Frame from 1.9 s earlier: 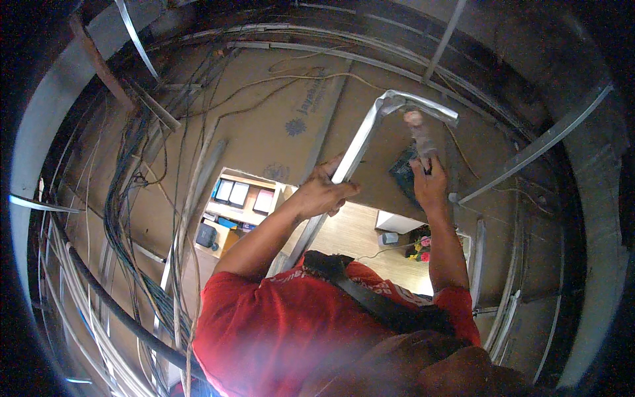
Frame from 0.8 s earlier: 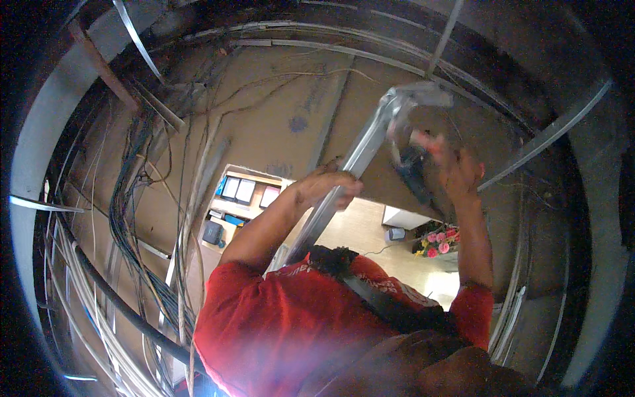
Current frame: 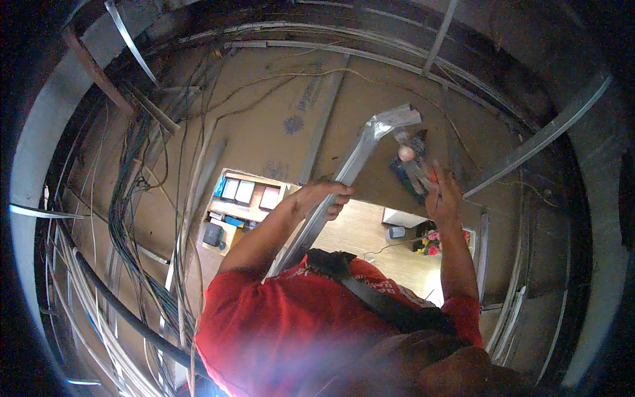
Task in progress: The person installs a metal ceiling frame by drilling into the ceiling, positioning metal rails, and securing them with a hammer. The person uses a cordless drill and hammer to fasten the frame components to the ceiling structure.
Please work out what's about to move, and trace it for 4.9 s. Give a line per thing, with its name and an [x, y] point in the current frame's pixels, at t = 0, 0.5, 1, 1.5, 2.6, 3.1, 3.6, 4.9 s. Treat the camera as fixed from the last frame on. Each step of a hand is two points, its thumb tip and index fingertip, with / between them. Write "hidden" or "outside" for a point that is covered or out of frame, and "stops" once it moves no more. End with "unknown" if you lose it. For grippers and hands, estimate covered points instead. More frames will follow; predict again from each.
metal rail with bent end: [334, 189] [304, 193] [323, 186] [311, 187] [421, 155] [514, 248] [525, 265] [579, 193]
claw hammer with orange and black handle: [422, 176] [455, 191] [452, 188] [450, 192] [452, 200] stops
left hand: [351, 189]/[343, 195] [317, 191]/[308, 177] [335, 194]/[320, 161] [330, 188]/[320, 167] [447, 134]/[436, 154] [489, 204]/[488, 173] [346, 136]/[344, 137] [473, 145]/[463, 136]
right hand: [428, 179]/[436, 160] [453, 199]/[460, 193] [452, 200]/[459, 196] [451, 207]/[458, 199] [385, 224]/[408, 206] [493, 251]/[507, 254] [510, 268]/[518, 268] [562, 193]/[575, 197]

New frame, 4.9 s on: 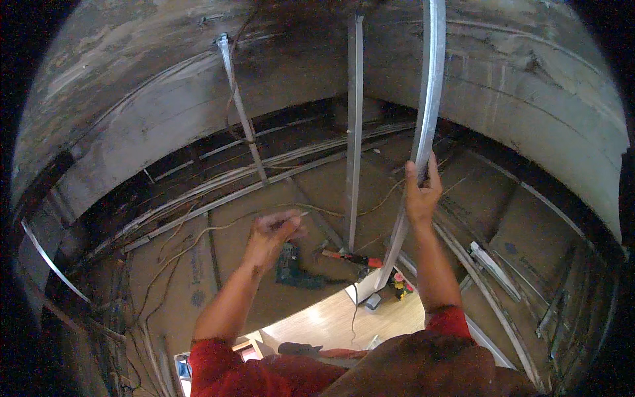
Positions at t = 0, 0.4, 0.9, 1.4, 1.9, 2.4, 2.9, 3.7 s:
metal rail with bent end: [425, 144] [422, 146] [427, 141] [421, 166] [395, 204] [397, 139] [416, 138] [428, 122]
claw hammer with orange and black handle: [347, 257] [347, 257] [347, 257] [347, 257] [328, 250] [338, 252] [448, 204] [442, 142]
small metal nail: [304, 213] [376, 59] hidden hidden hidden hidden hidden hidden
left hand: [298, 220]/[297, 216] [375, 65]/[374, 68] outside [418, 70]/[403, 76] [320, 303]/[321, 274] outside outside outside
right hand: [408, 165]/[427, 150] [402, 166]/[427, 149] [402, 155]/[435, 139] [397, 171]/[426, 152] [326, 244]/[335, 230] [341, 258]/[347, 258] [413, 200]/[426, 185] [422, 142]/[422, 142]

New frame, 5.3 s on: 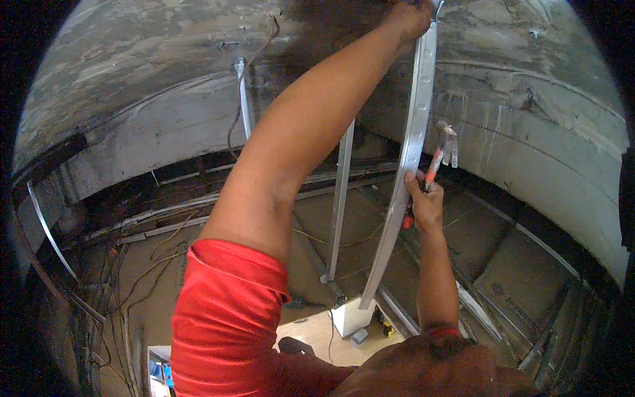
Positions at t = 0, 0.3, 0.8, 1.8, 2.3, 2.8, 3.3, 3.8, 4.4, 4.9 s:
metal rail with bent end: [413, 154] [412, 152] [397, 140] [399, 159] [388, 191] [381, 159] [390, 148] [396, 149] stops
claw hammer with orange and black handle: [431, 177] [432, 181] [415, 182] [426, 178] [418, 177] [419, 168] [427, 174] [432, 177] stops
left hand: outside/[405, 1] [421, 3]/[406, 1] [401, 11]/[391, 9] [398, 10]/outside unknown
right hand: [401, 169]/[400, 168] [403, 173]/[407, 170] [395, 178]/[399, 173] [394, 167]/[403, 166] [394, 157]/[409, 157] [381, 160]/[390, 157] [390, 159]/[396, 154] [396, 161]/[398, 154] [390, 158]/[390, 153] [395, 159]/[400, 157]

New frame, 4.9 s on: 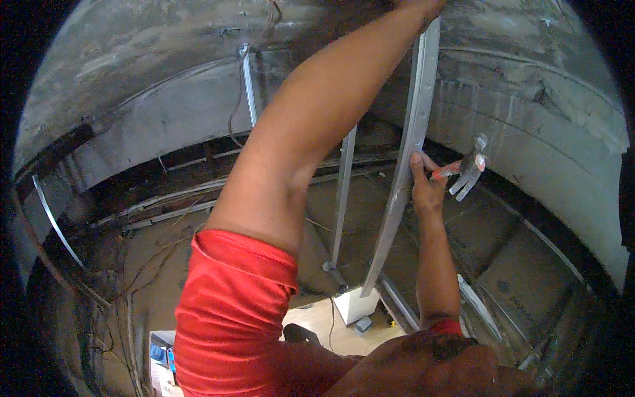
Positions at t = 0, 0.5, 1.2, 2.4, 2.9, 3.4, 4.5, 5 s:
metal rail with bent end: [413, 144] [427, 149] [433, 152] stops
claw hammer with orange and black handle: [446, 172] [455, 165] [514, 87] [525, 47] [514, 42] [515, 44] [539, 52] [521, 98]
left hand: outside outside outside outside outside outside [441, 177]/[432, 165] [440, 173]/[423, 157]
right hand: [412, 156]/[418, 154] [433, 160]/[437, 157] [529, 103]/[534, 82] [539, 62]/[545, 48] [524, 55]/[534, 43] [527, 59]/[535, 44] [552, 65]/[554, 40] [536, 86]/[538, 63]

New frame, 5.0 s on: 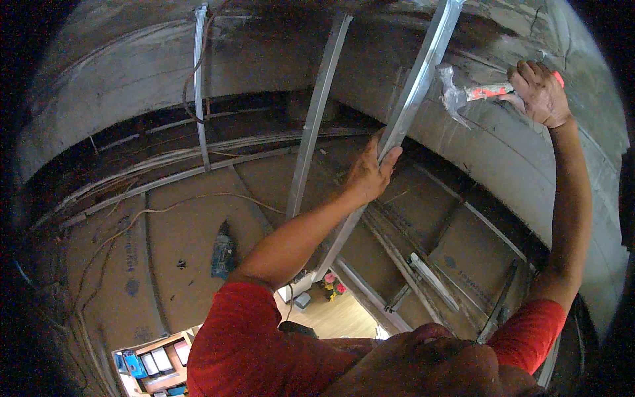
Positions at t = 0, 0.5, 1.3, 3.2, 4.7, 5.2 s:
metal rail with bent end: [396, 131] [398, 131] [400, 129] hidden [385, 191] [394, 145]
claw hammer with orange and black handle: [493, 90] [492, 83] [515, 71] [420, 216] [397, 204] [382, 206]
right hand: [512, 83]/[519, 64] [505, 90]/[512, 71] [525, 73]/[534, 56] [400, 214]/[402, 222] [381, 204]/[380, 209] [362, 208]/[368, 209]

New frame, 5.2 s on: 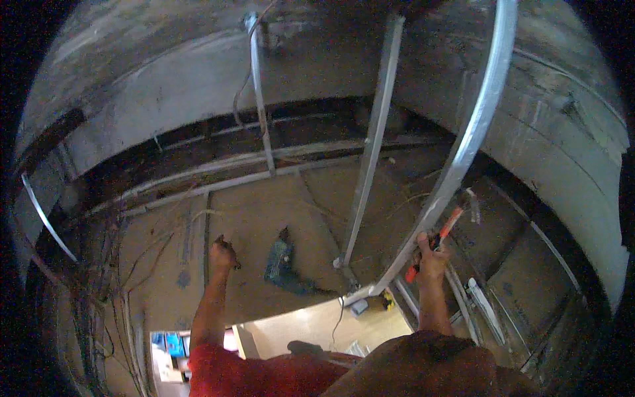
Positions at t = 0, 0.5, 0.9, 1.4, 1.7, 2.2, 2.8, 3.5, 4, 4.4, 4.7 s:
metal rail with bent end: [459, 164] [454, 136] [460, 140] [459, 139] [458, 139] [459, 139] [456, 145] [454, 146] [446, 147] [447, 147] [447, 140]
claw hammer with orange and black handle: [443, 233] [439, 232] [439, 228] [440, 227] [439, 226] [441, 226] [449, 221] [447, 223] [479, 208] [537, 78] [552, 54]
left hand: [229, 244]/[225, 242] [423, 76]/[406, 77] outside outside outside outside outside outside outside outside outside
right hand: [421, 234]/[427, 235] [417, 233]/[421, 235] [414, 233]/[417, 232] [416, 232]/[419, 232] [415, 231]/[417, 231] [418, 230]/[421, 231] [421, 226]/[428, 224] [419, 225]/[425, 224] [462, 209]/[467, 202] [545, 96]/[555, 78] [568, 69]/[575, 60]

